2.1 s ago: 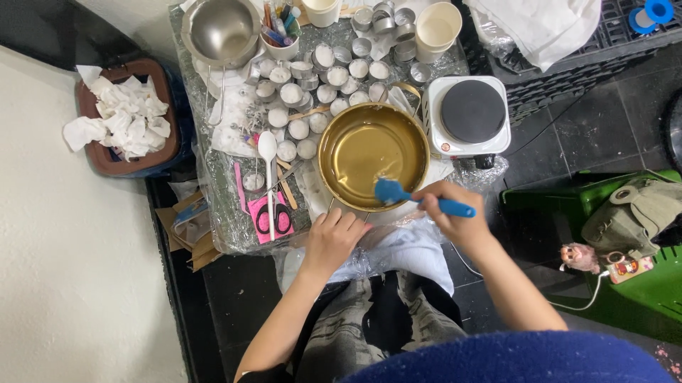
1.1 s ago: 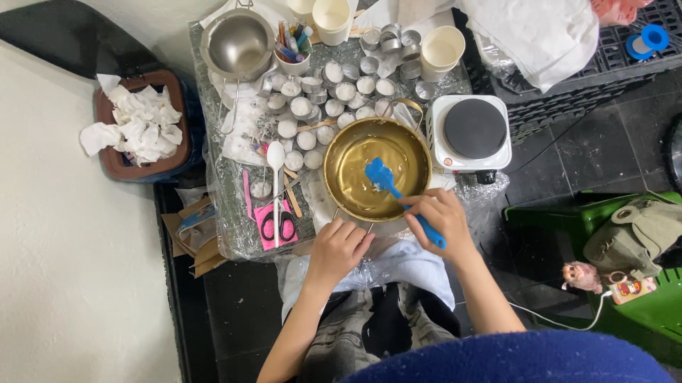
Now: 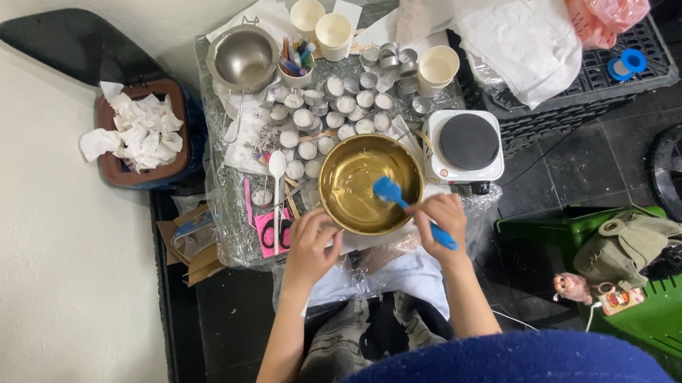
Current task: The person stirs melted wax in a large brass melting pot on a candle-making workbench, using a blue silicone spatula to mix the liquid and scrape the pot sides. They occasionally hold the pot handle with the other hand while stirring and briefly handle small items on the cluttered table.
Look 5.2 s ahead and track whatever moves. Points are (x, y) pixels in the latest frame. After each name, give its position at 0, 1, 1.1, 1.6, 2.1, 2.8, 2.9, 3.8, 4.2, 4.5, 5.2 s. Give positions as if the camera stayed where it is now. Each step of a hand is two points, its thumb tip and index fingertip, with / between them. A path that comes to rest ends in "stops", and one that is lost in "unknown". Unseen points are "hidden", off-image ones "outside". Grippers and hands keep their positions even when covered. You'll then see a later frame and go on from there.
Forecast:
blue silicone spatula: (412, 212) (380, 225) (369, 211) (377, 221) (394, 214) (384, 201) (401, 201) (403, 189) (396, 228) (399, 204) (378, 211)
left hand: (344, 235)/(335, 234) (301, 201)/(297, 188) (302, 201)/(303, 191) (304, 201)/(311, 201) (306, 199)/(313, 201) (306, 200)/(313, 203) stops
right hand: (416, 216)/(411, 216) (385, 223)/(385, 228) (368, 223)/(371, 219) (378, 223)/(373, 222) (396, 218)/(392, 218) (383, 209)/(383, 207) (399, 203)/(398, 202) (396, 198)/(400, 190) (405, 227)/(406, 227) (404, 208)/(406, 210) (390, 217)/(387, 219)

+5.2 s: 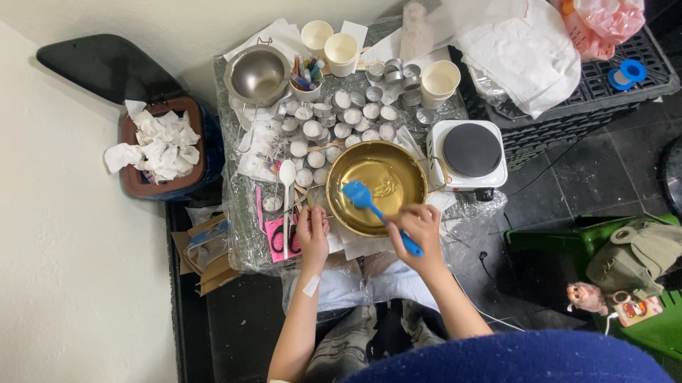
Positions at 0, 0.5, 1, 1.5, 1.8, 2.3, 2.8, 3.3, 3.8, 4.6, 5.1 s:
blue silicone spatula: (382, 217) (396, 212) (409, 210) (417, 229) (408, 209) (418, 226) (392, 229) (394, 203) (418, 208) (409, 211) (413, 233)
right hand: (393, 223)/(391, 225) (400, 224)/(403, 228) (408, 217)/(415, 221) (417, 225)/(418, 230) (401, 216)/(409, 218) (418, 222)/(417, 227) (397, 224)/(400, 232) (390, 218)/(396, 214) (417, 209)/(419, 211) (406, 215)/(412, 218) (414, 225)/(412, 232)

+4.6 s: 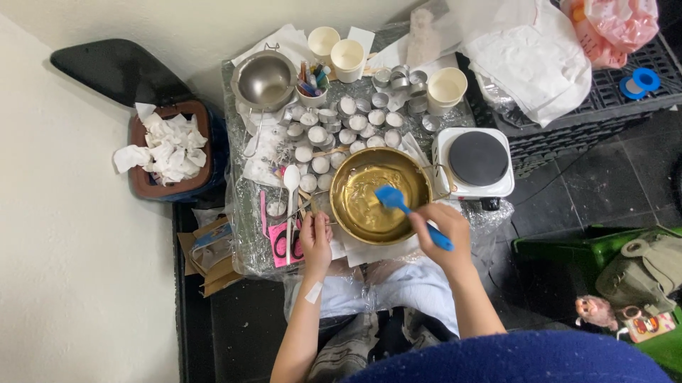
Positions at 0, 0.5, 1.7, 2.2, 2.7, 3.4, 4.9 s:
blue silicone spatula: (412, 215) (417, 237) (387, 212) (395, 218) (408, 207) (396, 232) (404, 219)
right hand: (410, 219)/(416, 222) (418, 230)/(415, 237) (385, 224)/(392, 221) (396, 222)/(399, 222) (407, 205)/(408, 211) (391, 233)/(402, 236) (402, 221)/(403, 223)

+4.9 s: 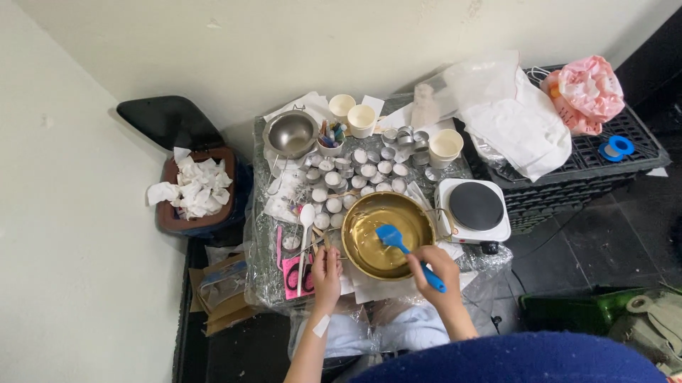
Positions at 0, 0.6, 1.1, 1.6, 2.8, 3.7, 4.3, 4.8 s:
blue silicone spatula: (410, 255) (418, 268) (404, 259) (420, 255) (416, 249) (414, 259) (418, 271) (408, 277)
left hand: (333, 250)/(339, 253) (332, 250)/(339, 255) (334, 251)/(340, 256) (335, 252)/(341, 258) (332, 262)/(338, 267) (336, 264)/(342, 268) (329, 255)/(335, 261) (330, 256)/(337, 260)
right hand: (408, 257)/(409, 260) (424, 257)/(418, 266) (408, 257)/(405, 261) (424, 256)/(421, 256) (421, 256)/(420, 257) (417, 263)/(414, 262) (423, 263)/(419, 267) (409, 284)/(411, 284)

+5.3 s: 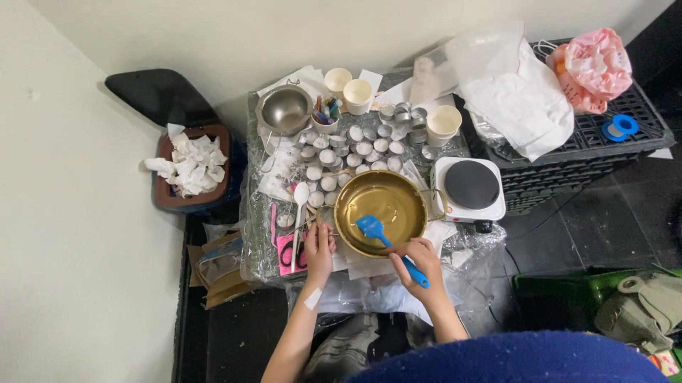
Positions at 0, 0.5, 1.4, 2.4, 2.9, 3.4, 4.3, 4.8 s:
blue silicone spatula: (392, 249) (392, 231) (437, 224) (437, 194) (440, 210) (430, 196) (435, 211) (434, 208)
right hand: (392, 254)/(396, 256) (392, 240)/(397, 240) (441, 221)/(438, 223) (441, 177)/(433, 190) (444, 197)/(438, 208) (434, 181)/(429, 190) (438, 208)/(436, 206) (436, 202)/(433, 204)

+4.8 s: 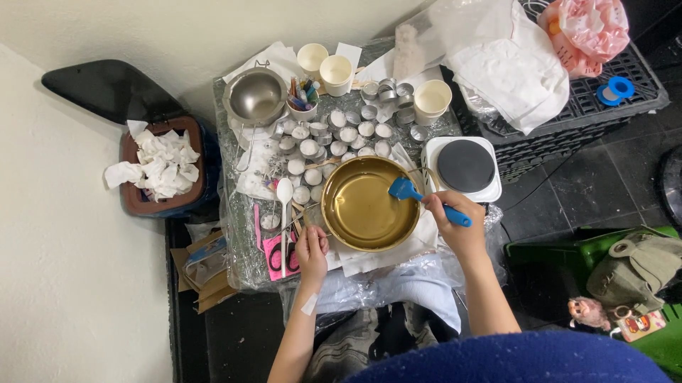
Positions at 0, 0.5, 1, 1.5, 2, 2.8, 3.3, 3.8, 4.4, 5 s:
blue silicone spatula: (429, 202) (398, 222) (404, 222) (369, 233) (370, 224) (413, 216) (424, 209) stops
right hand: (431, 196)/(428, 198) (398, 223)/(398, 221) (401, 218)/(403, 221) (367, 244)/(369, 237) (376, 224)/(369, 227) (419, 213)/(411, 217) (428, 203)/(424, 205) (425, 209)/(423, 213) (429, 214)/(424, 218) (431, 215)/(424, 218)

